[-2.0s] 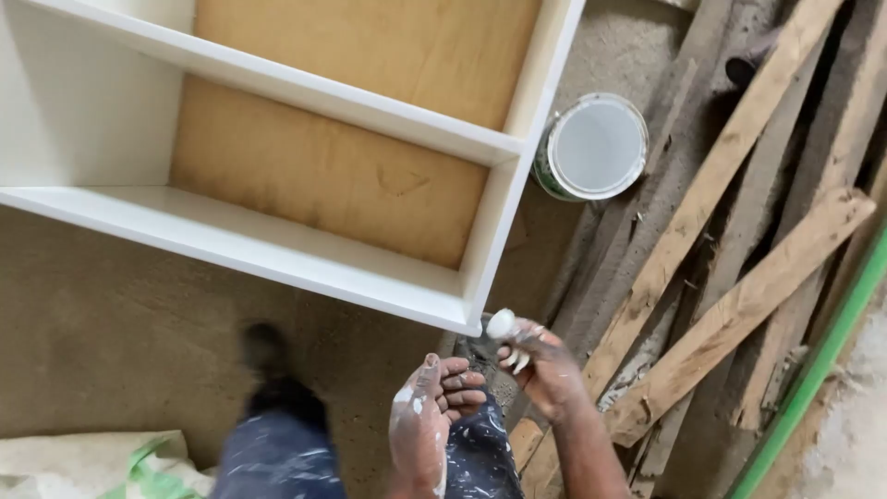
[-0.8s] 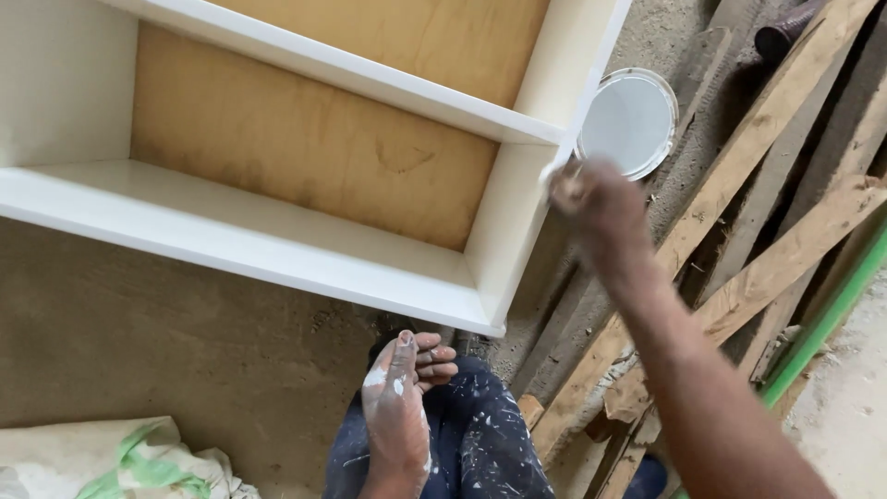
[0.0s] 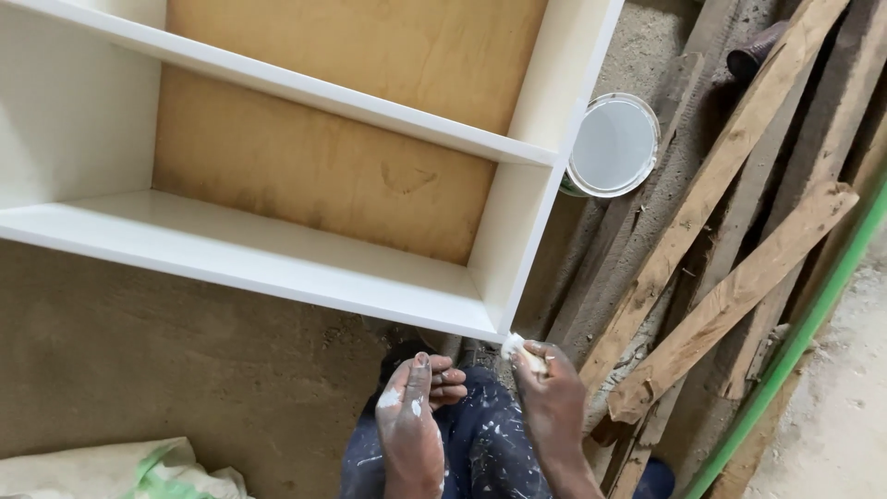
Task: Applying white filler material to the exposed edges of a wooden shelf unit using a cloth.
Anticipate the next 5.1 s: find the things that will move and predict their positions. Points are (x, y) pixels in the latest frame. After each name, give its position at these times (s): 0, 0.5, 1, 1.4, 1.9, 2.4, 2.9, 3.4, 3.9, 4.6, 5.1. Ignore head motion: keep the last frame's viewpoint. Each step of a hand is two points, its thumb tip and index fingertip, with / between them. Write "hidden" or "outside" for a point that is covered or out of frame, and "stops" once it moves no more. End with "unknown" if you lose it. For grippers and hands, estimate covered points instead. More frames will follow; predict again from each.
white filler-soaked cloth wad: (520, 351) (414, 328) (603, 263) (620, 174) (596, 144) (595, 139) (584, 162) (586, 168) (594, 171) (587, 129) outside
left hand: (415, 357)/(449, 362) (359, 372)/(393, 371) (476, 337)/(497, 337) (593, 266)/(589, 250) (643, 177)/(603, 165) (636, 197)/(598, 187) (635, 211)/(603, 199) (629, 215)/(602, 204) (614, 224)/(616, 219) (544, 233)/(553, 224) (508, 238)/(515, 227)
right hand: (519, 360)/(526, 346) (413, 326)/(418, 317) (598, 271)/(609, 256) (617, 172)/(621, 169) (601, 152)/(598, 157) (592, 142)/(593, 151) (598, 167)/(586, 154) (601, 160)/(595, 164) (599, 157)/(591, 161) (587, 136)/(590, 126) outside

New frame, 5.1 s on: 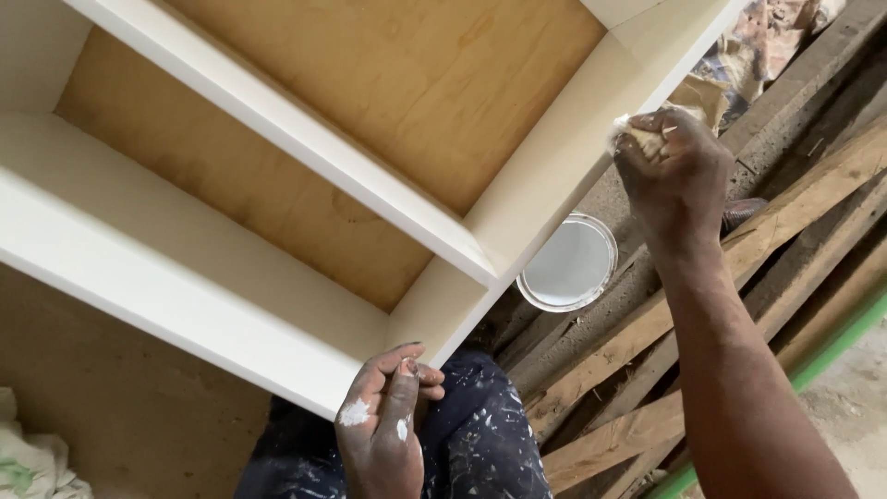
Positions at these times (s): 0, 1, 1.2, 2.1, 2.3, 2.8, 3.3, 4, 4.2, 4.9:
white filler-soaked cloth wad: (631, 134) (743, 18) (656, 114) (573, 221) (668, 112) outside (520, 266) (409, 422) (512, 353) (549, 240)
left hand: (404, 367)/(421, 349) (533, 333)/(545, 317) (521, 340)/(535, 323) (497, 342)/(509, 331) (570, 298)/(578, 288) (615, 290)/(622, 283) (478, 353)/(489, 333) (326, 457)/(350, 439) (394, 449)/(417, 438) (531, 355)/(513, 313)
right hand: (626, 127)/(640, 122) (741, 8)/outside (649, 117)/(654, 119) (581, 231)/(580, 224) (686, 111)/(677, 116) outside (511, 271)/(510, 269) (410, 437)/(413, 410) (514, 365)/(526, 344) (545, 240)/(541, 253)

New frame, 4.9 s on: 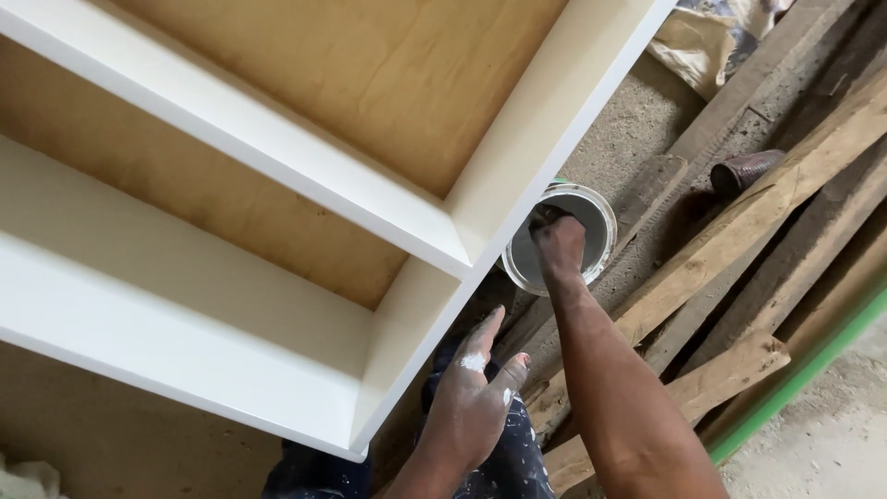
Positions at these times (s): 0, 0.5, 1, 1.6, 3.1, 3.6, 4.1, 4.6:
white filler-soaked cloth wad: (541, 218) (536, 241) (526, 263) (536, 256) (483, 310) (471, 299) (392, 261) (474, 294)
left hand: (520, 358)/(499, 307) (516, 381)/(505, 336) (508, 395)/(503, 350) (519, 389)/(519, 354) (282, 309)/(307, 330) (310, 306)/(322, 328) (313, 290)/(328, 303) (326, 284)/(345, 294)
right hand: (536, 219)/(533, 233) (563, 240)/(550, 239) (551, 264)/(538, 258) (556, 252)/(537, 256) (477, 332)/(502, 304) (469, 311)/(497, 297) (383, 252)/(415, 254) (458, 288)/(488, 296)

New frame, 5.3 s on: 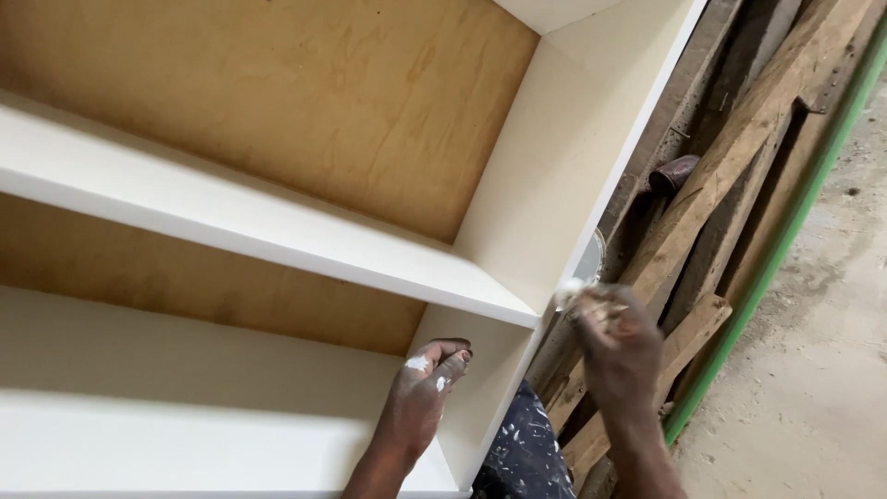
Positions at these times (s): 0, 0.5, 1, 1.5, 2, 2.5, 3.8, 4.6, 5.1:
white filler-soaked cloth wad: (575, 297) (593, 258) (480, 307) (561, 308) (555, 329) (463, 302) (372, 279) (530, 277) (565, 251)
left hand: (462, 356)/(471, 352) (468, 358)/(476, 353) (435, 342)/(450, 342) (430, 346)/(448, 345) (428, 346)/(447, 343) (363, 334)/(384, 332) (297, 308)/(329, 303) (412, 364)/(444, 347) (598, 348)/(563, 309)
right hand: (579, 309)/(586, 296) (593, 264)/(607, 262) (472, 298)/(483, 299) (568, 322)/(564, 303) (561, 311)/(553, 327) (463, 306)/(475, 295) (370, 281)/(382, 277) (533, 300)/(552, 272) (561, 250)/(556, 254)

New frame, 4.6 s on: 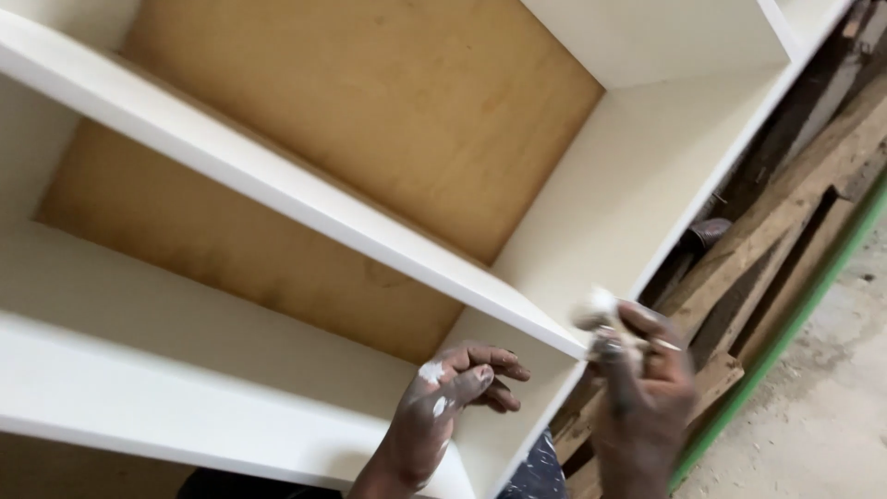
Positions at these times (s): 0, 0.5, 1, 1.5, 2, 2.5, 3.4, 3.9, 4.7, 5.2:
white filler-soaked cloth wad: (600, 312) (598, 290) (589, 297) (581, 303) (573, 308) (574, 305) (458, 326) (428, 265) (510, 324) (355, 248)
left hand: (486, 374)/(511, 364) (630, 388)/(596, 346) (615, 365)/(576, 336) (607, 370)/(570, 341) (608, 380)/(574, 350) (621, 397)/(594, 366) (362, 366)/(377, 341) (349, 354)/(365, 310) (352, 350)/(374, 306) (369, 343)/(399, 334)
right hand: (603, 334)/(620, 311) (594, 289)/(588, 292) (570, 290)/(568, 294) (585, 295)/(580, 292) (581, 311)/(573, 300) (587, 305)/(584, 306) (470, 330)/(458, 305) (433, 284)/(446, 248) (499, 322)/(518, 322) (342, 247)/(362, 272)

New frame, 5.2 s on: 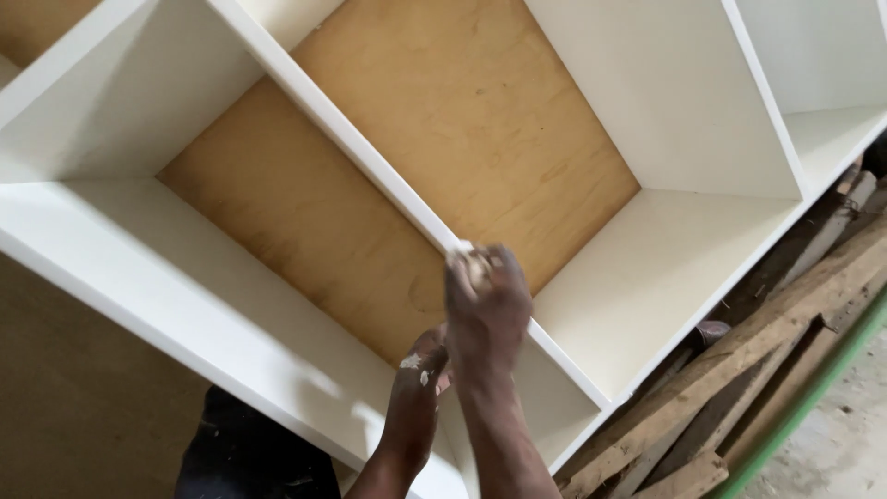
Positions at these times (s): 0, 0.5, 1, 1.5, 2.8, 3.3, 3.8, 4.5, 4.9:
white filler-soaked cloth wad: (467, 258) (607, 403) (482, 269) (315, 71) (591, 386) (566, 352) (392, 157) outside (396, 170)
left hand: (453, 342)/(475, 341) (475, 344)/(484, 328) (398, 290)/(415, 274) (282, 209)/(328, 202) (435, 306)/(452, 294) (434, 306)/(449, 300) (352, 255)/(384, 248) (283, 201)/(331, 195) (350, 238)/(383, 233)
right hand: (458, 255)/(466, 279) (605, 408)/(611, 407) (475, 261)/(484, 276) (301, 54)/(326, 90) (590, 389)/(598, 389) (562, 350)/(566, 351) (389, 147)/(395, 163) outside (387, 167)/(420, 178)

